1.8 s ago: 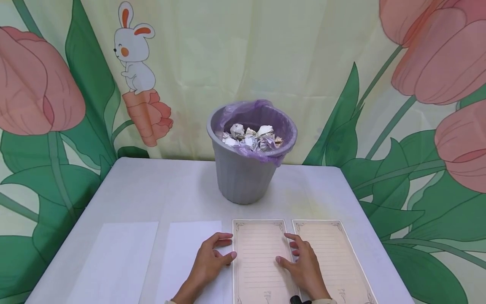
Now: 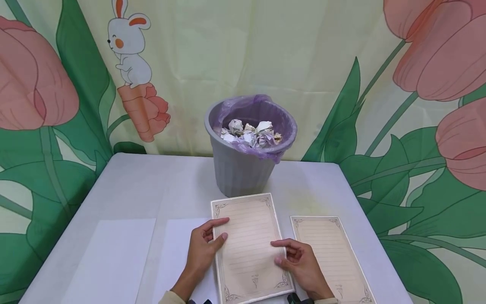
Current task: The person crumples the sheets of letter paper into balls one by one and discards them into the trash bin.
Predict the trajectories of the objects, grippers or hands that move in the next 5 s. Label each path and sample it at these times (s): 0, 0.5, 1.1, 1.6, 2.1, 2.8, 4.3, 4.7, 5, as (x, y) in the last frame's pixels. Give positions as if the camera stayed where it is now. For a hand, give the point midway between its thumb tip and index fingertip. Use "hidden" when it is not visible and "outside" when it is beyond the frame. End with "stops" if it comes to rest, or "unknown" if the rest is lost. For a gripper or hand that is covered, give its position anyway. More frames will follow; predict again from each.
beige lined letter paper: (250, 247) (250, 250) (252, 251) (247, 247) (243, 247) (243, 249) (238, 255) (245, 256) (244, 255)
left hand: (230, 230) (235, 236) (248, 245) (251, 246) (243, 243) (243, 243) (244, 240) (249, 244) (250, 244)
right hand: (276, 252) (275, 243) (267, 236) (255, 236) (253, 236) (255, 230) (246, 238) (255, 236) (255, 233)

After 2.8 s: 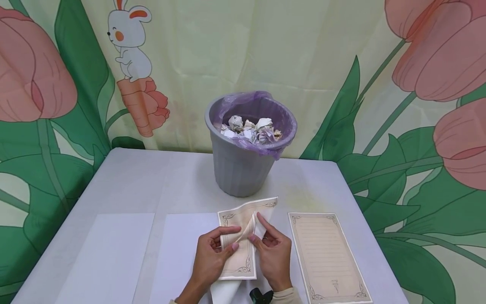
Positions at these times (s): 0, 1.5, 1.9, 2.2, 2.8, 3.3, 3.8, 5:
beige lined letter paper: (242, 244) (238, 251) (244, 251) (243, 250) (234, 247) (236, 249) (239, 255) (234, 246)
right hand: (254, 226) (245, 234) (254, 232) (254, 229) (251, 234) (247, 237) (248, 234) (243, 234)

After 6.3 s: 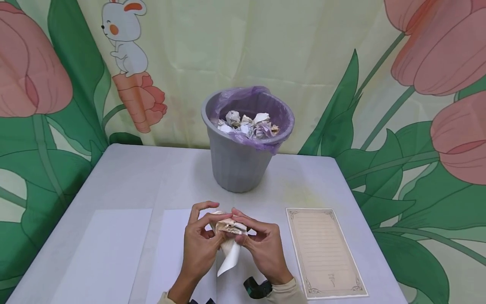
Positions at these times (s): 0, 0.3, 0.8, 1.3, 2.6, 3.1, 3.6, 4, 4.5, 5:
beige lined letter paper: (231, 236) (233, 236) (238, 235) (235, 233) (232, 227) (232, 231) (234, 227) (233, 227) (224, 225) (227, 229)
left hand: (232, 224) (236, 225) (238, 232) (234, 227) (231, 220) (231, 222) (234, 223) (236, 227) (223, 221) (227, 226)
right hand: (235, 228) (237, 226) (246, 221) (239, 221) (236, 224) (235, 229) (237, 220) (237, 216) (232, 217) (230, 227)

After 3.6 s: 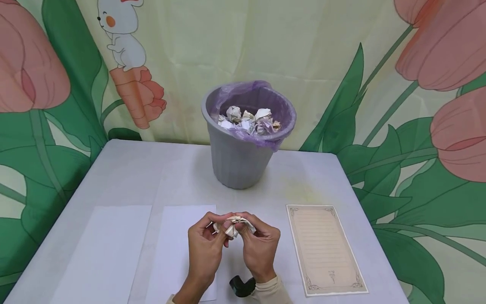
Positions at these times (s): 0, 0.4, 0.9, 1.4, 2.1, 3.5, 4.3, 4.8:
beige lined letter paper: (235, 225) (233, 225) (224, 223) (228, 227) (231, 229) (230, 225) (234, 219) (230, 221)
left hand: (234, 221) (236, 225) (224, 219) (227, 224) (229, 227) (228, 219) (234, 220) (229, 222)

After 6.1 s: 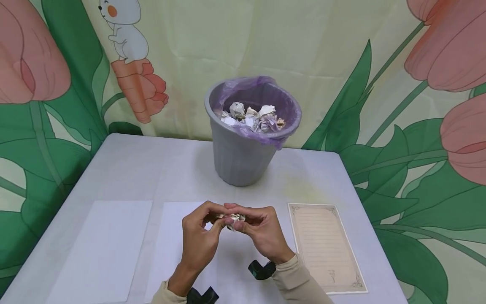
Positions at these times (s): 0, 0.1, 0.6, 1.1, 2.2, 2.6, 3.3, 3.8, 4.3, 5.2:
beige lined letter paper: (234, 220) (233, 216) (231, 214) (232, 213) (229, 216) (231, 220) (231, 215) (230, 218) (229, 217) (228, 212)
right hand: (230, 219) (232, 215) (234, 208) (231, 211) (231, 211) (232, 215) (234, 209) (235, 208) (237, 213) (236, 215)

